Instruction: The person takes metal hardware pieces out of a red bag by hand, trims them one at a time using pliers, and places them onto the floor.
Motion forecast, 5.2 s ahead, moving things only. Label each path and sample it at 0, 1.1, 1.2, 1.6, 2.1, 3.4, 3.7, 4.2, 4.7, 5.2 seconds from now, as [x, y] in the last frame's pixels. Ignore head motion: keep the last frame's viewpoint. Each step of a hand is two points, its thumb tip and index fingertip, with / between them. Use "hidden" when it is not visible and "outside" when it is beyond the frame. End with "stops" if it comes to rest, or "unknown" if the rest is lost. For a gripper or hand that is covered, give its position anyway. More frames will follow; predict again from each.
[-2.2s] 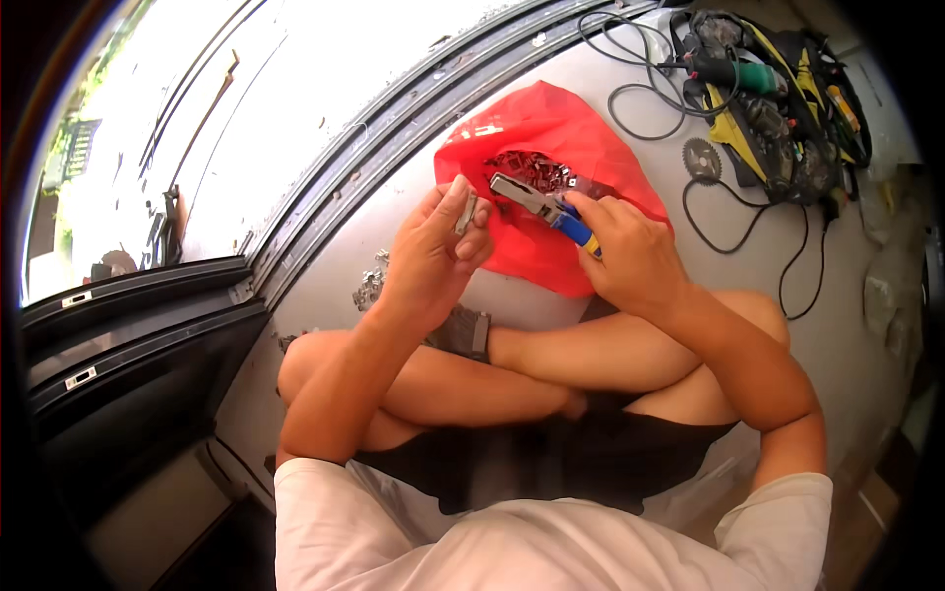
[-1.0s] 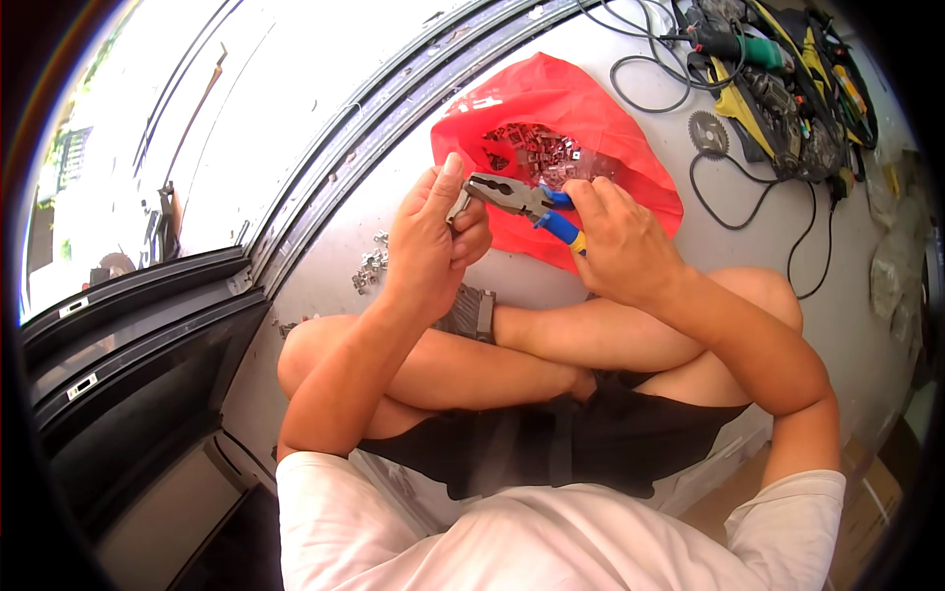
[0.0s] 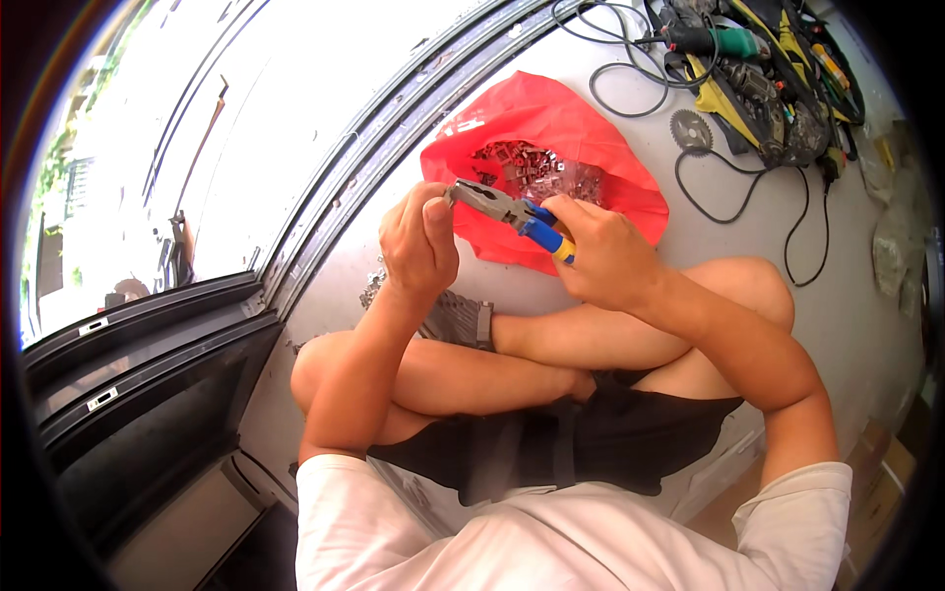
blue and yellow pliers: [529, 219] [571, 178] [570, 179] [591, 130] [612, 130] [593, 143] [597, 141] [571, 185] [551, 209] [548, 203]
left hand: [434, 194]/[445, 199] [376, 215]/[374, 215] [381, 230]/[381, 229] [393, 242]/[387, 234] [495, 166]/[493, 166] [500, 175]/[493, 164] [496, 142]/[491, 142] [457, 177]/[466, 145] [448, 176]/[447, 162] [454, 172]/[462, 182]
right hand: [561, 243]/[549, 215] [563, 200]/[553, 193] [563, 202]/[557, 196] [580, 156]/[570, 146] [595, 140]/[586, 141] [576, 163]/[572, 159] [584, 165]/[576, 164] [573, 221]/[549, 195] [555, 249]/[546, 231] [574, 235]/[559, 187]

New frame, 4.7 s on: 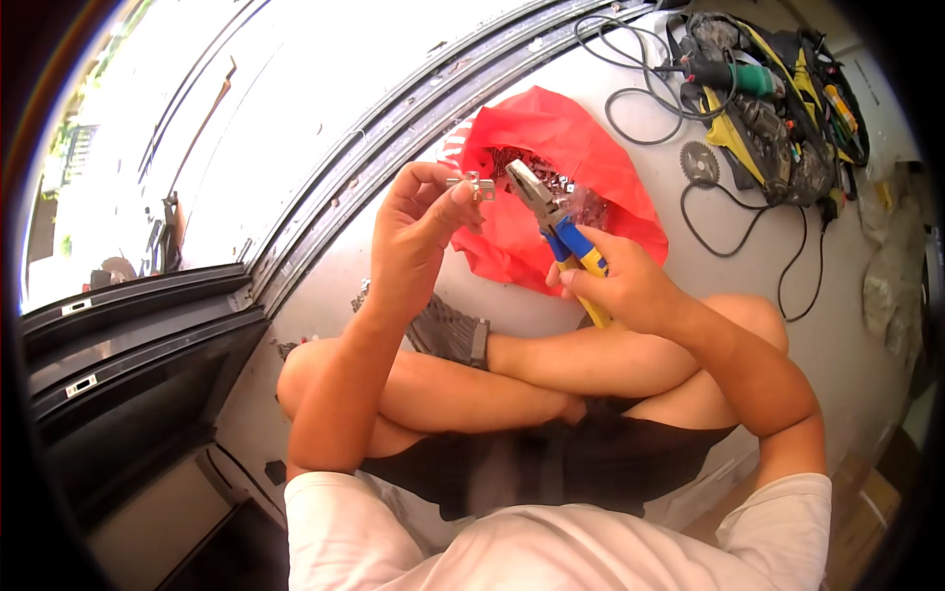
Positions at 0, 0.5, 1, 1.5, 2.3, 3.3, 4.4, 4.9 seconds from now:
small metal clip: [475, 188] [487, 193] [491, 210] [489, 206] [484, 200] [479, 201] [483, 221] [484, 216]
left hand: [464, 193]/[464, 178] [469, 189]/[475, 199] [485, 209]/[474, 220] [481, 205]/[475, 215] [479, 200]/[473, 207] [465, 196]/[460, 209] [479, 231]/[462, 240] [478, 230]/[460, 240]
right hand: [564, 277]/[554, 257] [581, 263]/[571, 212] [584, 254]/[578, 203] [581, 255]/[579, 215] [579, 252]/[578, 214] [601, 250]/[584, 193] [596, 257]/[592, 213] [608, 250]/[588, 210]

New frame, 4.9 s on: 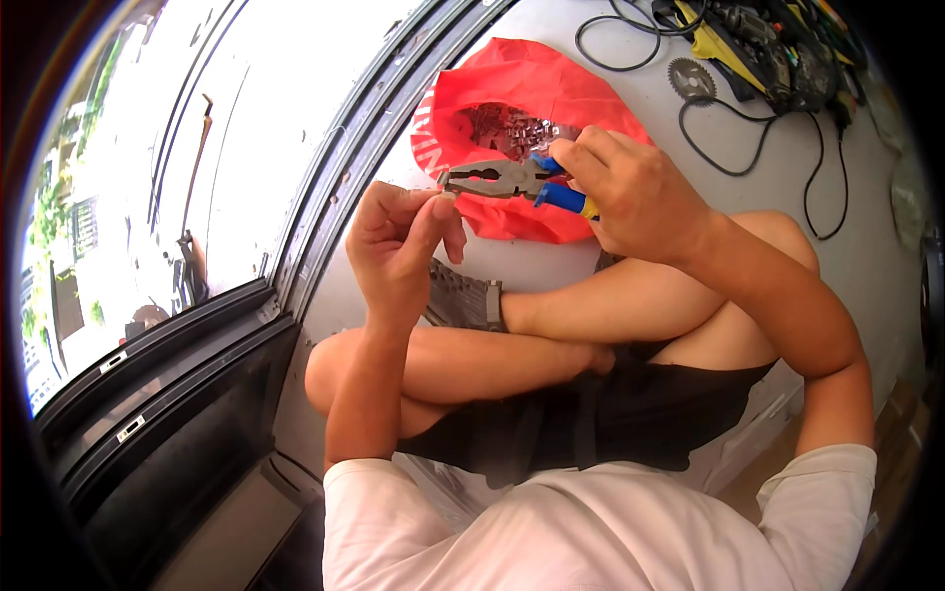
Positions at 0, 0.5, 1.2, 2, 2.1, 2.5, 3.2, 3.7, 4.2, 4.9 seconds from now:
blue and yellow pliers: [539, 182] [539, 187] [528, 162] [536, 184] [538, 187] [543, 195] [541, 170] [527, 187] [529, 191] [535, 191]
small metal clip: [444, 183] [450, 194] [429, 183] [438, 208] [440, 210] [446, 211] [413, 193] [426, 190] [432, 194] [437, 194]
left hand: [440, 198]/[427, 212] [453, 203]/[441, 218] [440, 203]/[428, 209] [447, 229]/[430, 226] [447, 232]/[432, 227] [448, 236]/[433, 236] [399, 208]/[393, 212] [420, 206]/[412, 210] [427, 214]/[418, 214] [431, 211]/[427, 216]
right hand: [598, 188]/[561, 150] [577, 201]/[567, 158] [584, 170]/[553, 124] [605, 172]/[573, 127] [601, 174]/[577, 134] [611, 184]/[584, 147] [588, 182]/[569, 131] [583, 194]/[542, 129] [584, 191]/[551, 144] [590, 191]/[569, 158]

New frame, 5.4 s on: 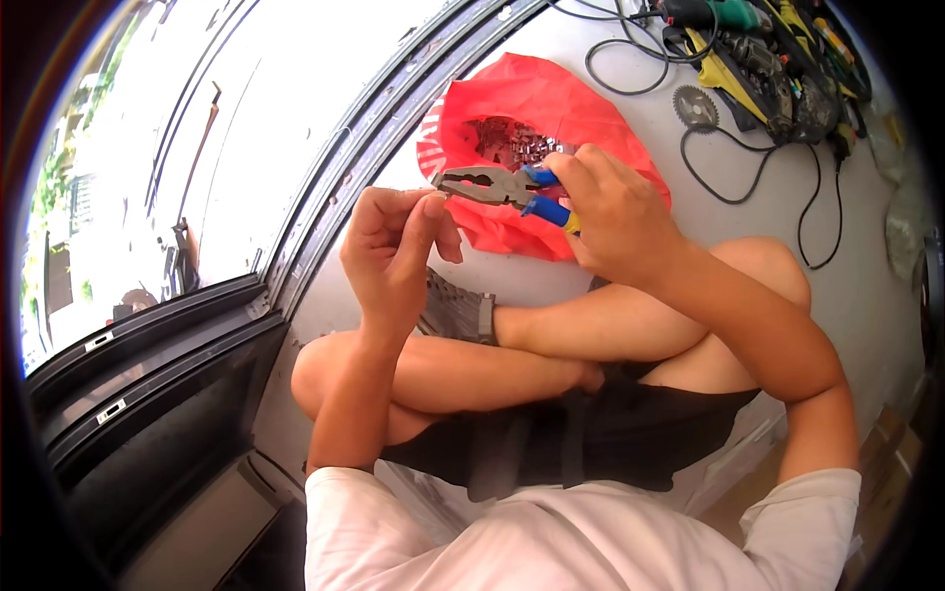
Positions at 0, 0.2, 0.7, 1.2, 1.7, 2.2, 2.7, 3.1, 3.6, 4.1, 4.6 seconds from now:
small metal clip: [439, 183] [433, 192] [430, 175] [453, 203] [454, 186] [448, 181] stops
left hand: [435, 200]/[430, 212] [424, 206]/[420, 214] [425, 199]/[418, 209] [452, 215]/[446, 222] [460, 200]/[443, 199] [450, 191]/[441, 198] [447, 188]/[439, 195] [450, 190]/[442, 198] [448, 189]/[444, 196] stops
right hand: [577, 206]/[558, 164] [575, 209]/[550, 154] [575, 190]/[543, 132] [574, 218]/[561, 178] [565, 208]/[561, 172] [560, 201]/[556, 166] [555, 202]/[552, 157] [554, 205]/[546, 155] [557, 209]/[547, 160] [557, 204]/[557, 170] [556, 201]/[559, 173]

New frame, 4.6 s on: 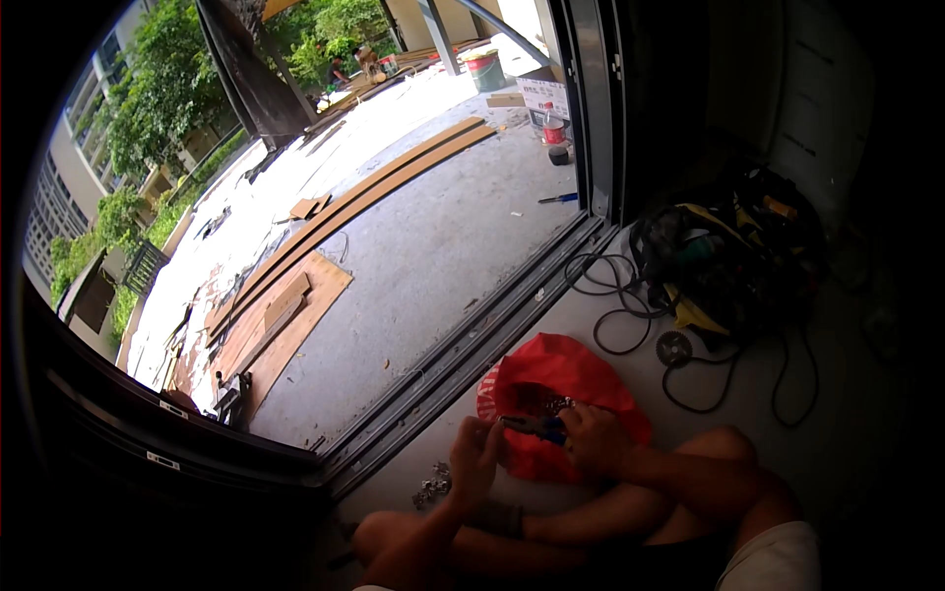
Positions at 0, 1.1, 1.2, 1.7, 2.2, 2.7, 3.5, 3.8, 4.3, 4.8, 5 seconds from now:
left hand: [499, 425]/[493, 430] [492, 433]/[489, 434] [493, 433]/[490, 434] [492, 433]/[489, 434] [493, 436]/[489, 439] [491, 428]/[493, 432] [483, 413]/[490, 419] stops
right hand: [567, 438]/[569, 420] [578, 431]/[564, 398] [578, 431]/[564, 398] [580, 430]/[562, 396] [577, 431]/[570, 408] [572, 428]/[567, 414] [576, 426]/[564, 406] [572, 428]/[567, 405] [571, 429]/[571, 411] [574, 432]/[568, 407] [573, 428]/[564, 401]

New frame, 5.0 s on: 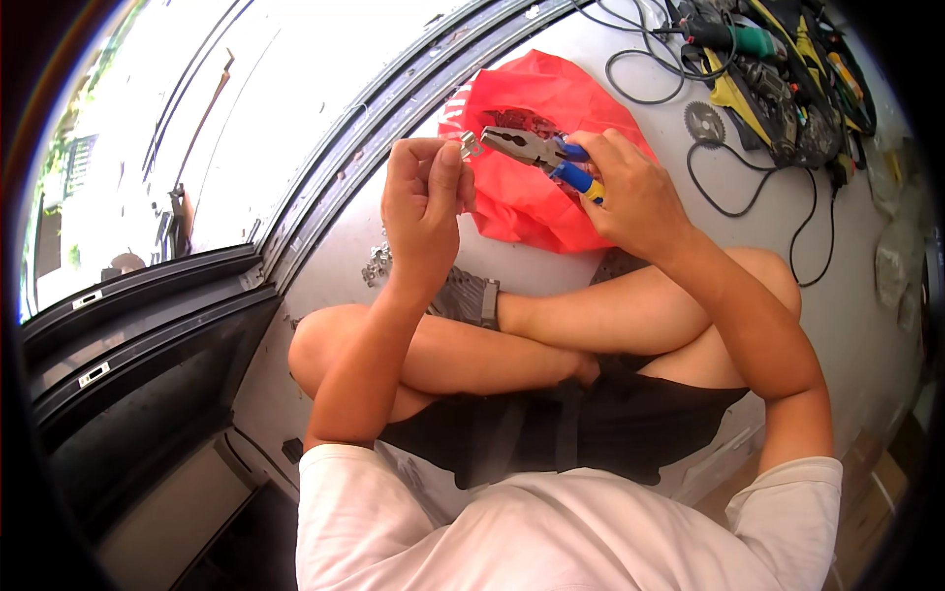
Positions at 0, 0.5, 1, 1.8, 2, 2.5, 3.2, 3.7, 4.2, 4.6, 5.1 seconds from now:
blue and yellow pliers: [557, 158] [556, 164] [544, 160] [533, 112] outside [536, 64] [560, 160] [544, 170] [538, 180] [542, 176] [531, 176]
small metal clip: [470, 145] [473, 148] [477, 132] [439, 117] [395, 118] [366, 129] [418, 151] [445, 157] stops
left hand: [451, 146]/[453, 156] [459, 153]/[458, 162] [477, 142]/[463, 143] [416, 125]/[422, 127] [389, 127]/[387, 126] [335, 125]/[372, 108] [392, 146]/[410, 123] [421, 159]/[432, 142] [427, 161]/[441, 151] [430, 153]/[444, 141] [455, 156]/[448, 146]
right hand: [584, 182]/[577, 140] [586, 189]/[579, 146] [577, 190]/[575, 158] [539, 138]/[546, 121] [383, 15]/[390, 17] [550, 98]/[542, 89] [572, 213]/[573, 200] [574, 198]/[567, 169] [566, 213]/[559, 172] [561, 208]/[557, 167] [561, 202]/[559, 158]

